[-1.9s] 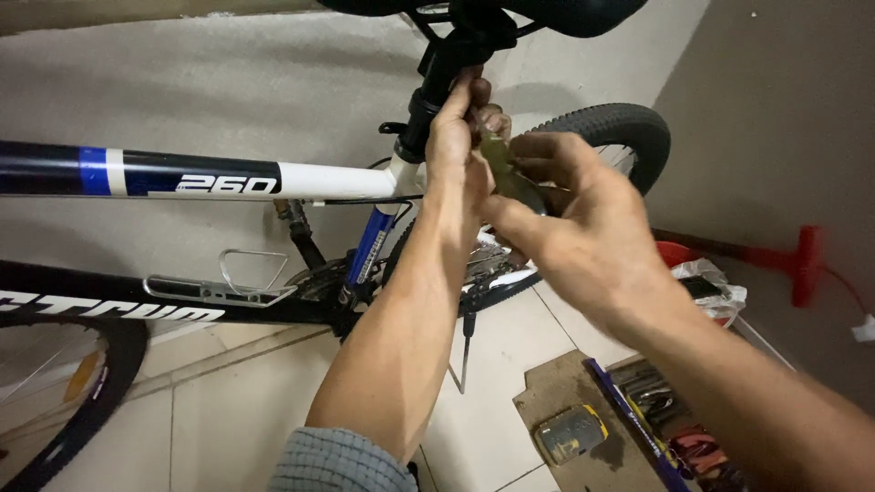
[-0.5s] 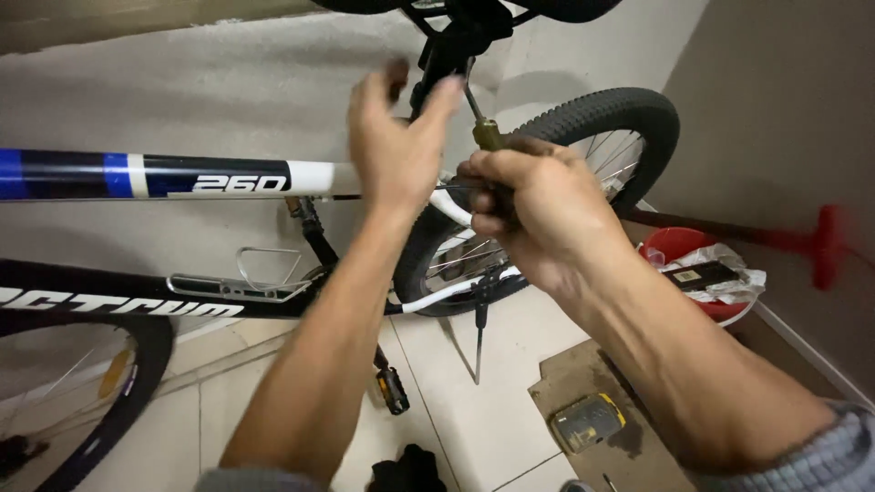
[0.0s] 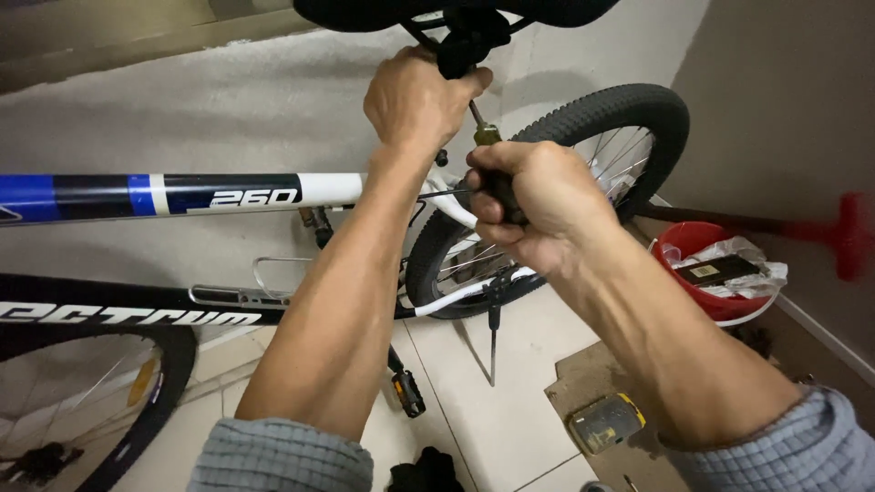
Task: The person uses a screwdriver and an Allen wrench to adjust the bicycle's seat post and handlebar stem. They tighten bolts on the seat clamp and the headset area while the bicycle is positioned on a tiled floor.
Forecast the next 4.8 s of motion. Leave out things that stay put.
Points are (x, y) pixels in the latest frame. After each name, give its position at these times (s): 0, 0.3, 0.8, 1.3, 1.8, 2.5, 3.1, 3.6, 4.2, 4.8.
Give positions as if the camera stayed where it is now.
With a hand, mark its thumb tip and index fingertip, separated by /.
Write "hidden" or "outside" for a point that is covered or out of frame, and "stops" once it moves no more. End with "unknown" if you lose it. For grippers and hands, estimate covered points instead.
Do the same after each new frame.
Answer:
green-handled screwdriver with bent hex tip: (488, 139) (484, 140) (479, 142) (494, 139) (485, 139) (484, 139) (474, 139) (465, 139) (507, 136) (515, 131)
right hand: (480, 163)/(488, 164) (470, 162)/(484, 169) (461, 166)/(478, 173) (487, 168)/(491, 171) (473, 160)/(486, 167) (473, 161)/(490, 165) (461, 166)/(468, 170) (444, 168)/(461, 171) (512, 184)/(517, 182) (548, 175)/(546, 126)

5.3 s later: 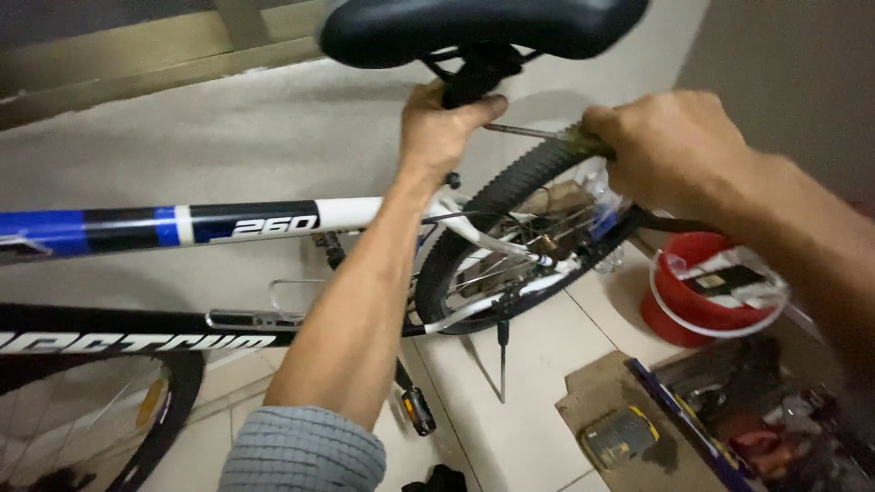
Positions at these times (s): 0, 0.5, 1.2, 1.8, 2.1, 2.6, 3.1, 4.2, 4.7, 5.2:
green-handled screwdriver with bent hex tip: (577, 138) (538, 167) (523, 158) (498, 171) (495, 180) (483, 175) (474, 174) (531, 162) (517, 169) (524, 167)
left hand: (503, 104)/(491, 99) (503, 98)/(485, 112) (488, 99)/(454, 87) (482, 101)/(451, 89) (485, 101)/(457, 89) (483, 101)/(457, 90) (485, 105)/(470, 94) (483, 103)/(459, 90) stops
right hand: (623, 157)/(599, 139) (554, 201)/(557, 209) (556, 207)/(543, 171) (497, 194)/(509, 179) (511, 173)/(505, 174) (468, 186)/(480, 170) (465, 181)/(475, 168) (533, 187)/(525, 149) (512, 181)/(510, 160) (529, 201)/(529, 175)

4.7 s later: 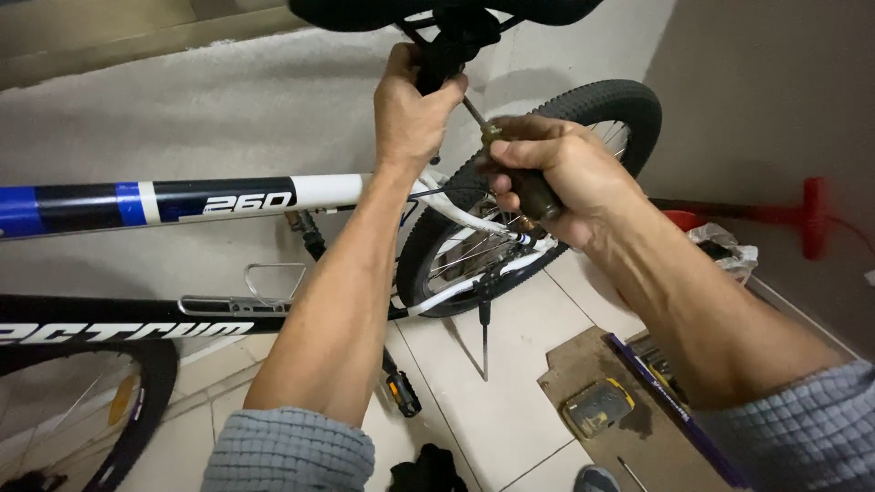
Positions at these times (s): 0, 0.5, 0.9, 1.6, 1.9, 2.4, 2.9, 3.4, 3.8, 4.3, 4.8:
green-handled screwdriver with bent hex tip: (496, 141) (503, 138) (503, 138) (502, 140) (506, 134) (495, 123) (496, 122) (505, 121) (513, 118) (520, 110) (523, 108)
left hand: (460, 77)/(435, 62) (460, 76)/(432, 59) (461, 77)/(436, 62) (463, 79)/(438, 61) (463, 80)/(445, 70) (468, 75)/(448, 78) (468, 73)/(450, 81) (469, 74)/(452, 80) (466, 75)/(449, 79) (468, 73)/(453, 74) (467, 72)/(458, 71)
right hand: (492, 152)/(489, 132) (509, 172)/(508, 147) (508, 169)/(510, 144) (510, 164)/(516, 151) (507, 147)/(531, 153) (524, 155)/(515, 136) (527, 149)/(517, 125) (525, 139)/(525, 135) (500, 123)/(527, 118) (509, 115)/(534, 109) (520, 115)/(534, 105)

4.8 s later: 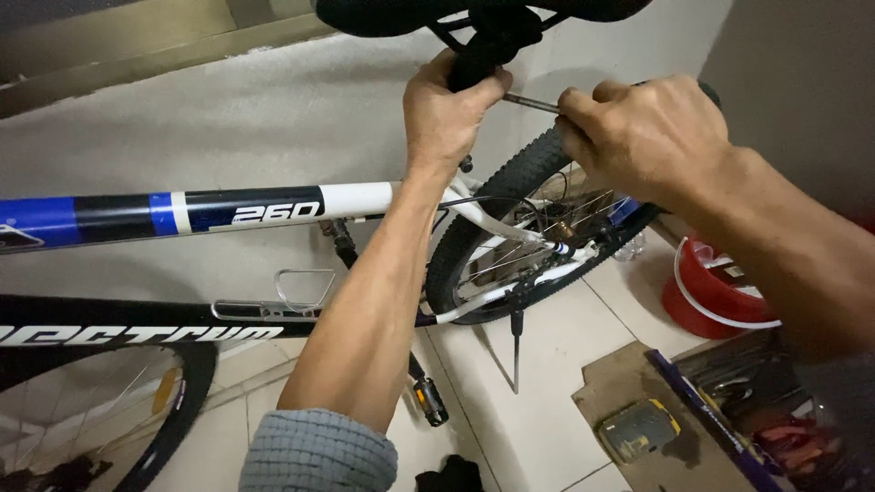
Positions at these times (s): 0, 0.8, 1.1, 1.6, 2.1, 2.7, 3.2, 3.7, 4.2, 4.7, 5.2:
green-handled screwdriver with bent hex tip: (569, 113) (573, 111) (567, 115) (602, 175) (566, 396) outside outside outside (548, 487) (562, 475) outside
left hand: (506, 75)/(497, 74) (509, 75)/(494, 74) (512, 76)/(497, 75) (517, 105)/(464, 59) (504, 136)/(487, 105) (511, 135)/(491, 100) (504, 123)/(483, 86) (502, 122)/(485, 92) (450, 224)/(438, 200) (495, 385)/(525, 395) (539, 440)/(531, 394)
right hand: (564, 121)/(580, 110) (563, 116)/(581, 110) (556, 116)/(576, 118) (593, 196)/(578, 170) (571, 421)/(549, 388) outside/(516, 483) outside outside/(511, 487) outside/(536, 468) outside/(558, 458) outside/(570, 481)

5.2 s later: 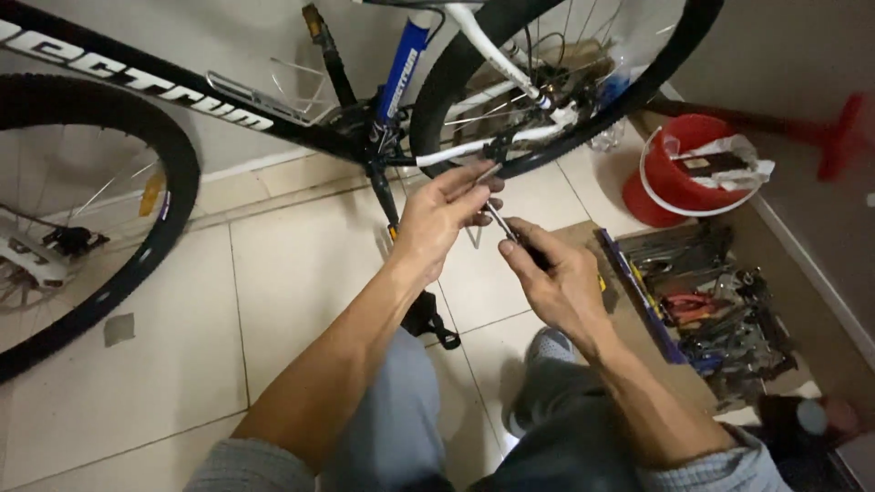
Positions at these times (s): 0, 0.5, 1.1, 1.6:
green-handled screwdriver with bent hex tip: (509, 231) (511, 239) (506, 231) (566, 270)
left hand: (488, 190)/(488, 161) (487, 200)/(488, 175) (482, 203)/(481, 175) (536, 234)/(539, 226)
right hand: (501, 242)/(505, 217) (506, 259)/(509, 231) (504, 243)/(506, 223) (559, 283)/(561, 257)

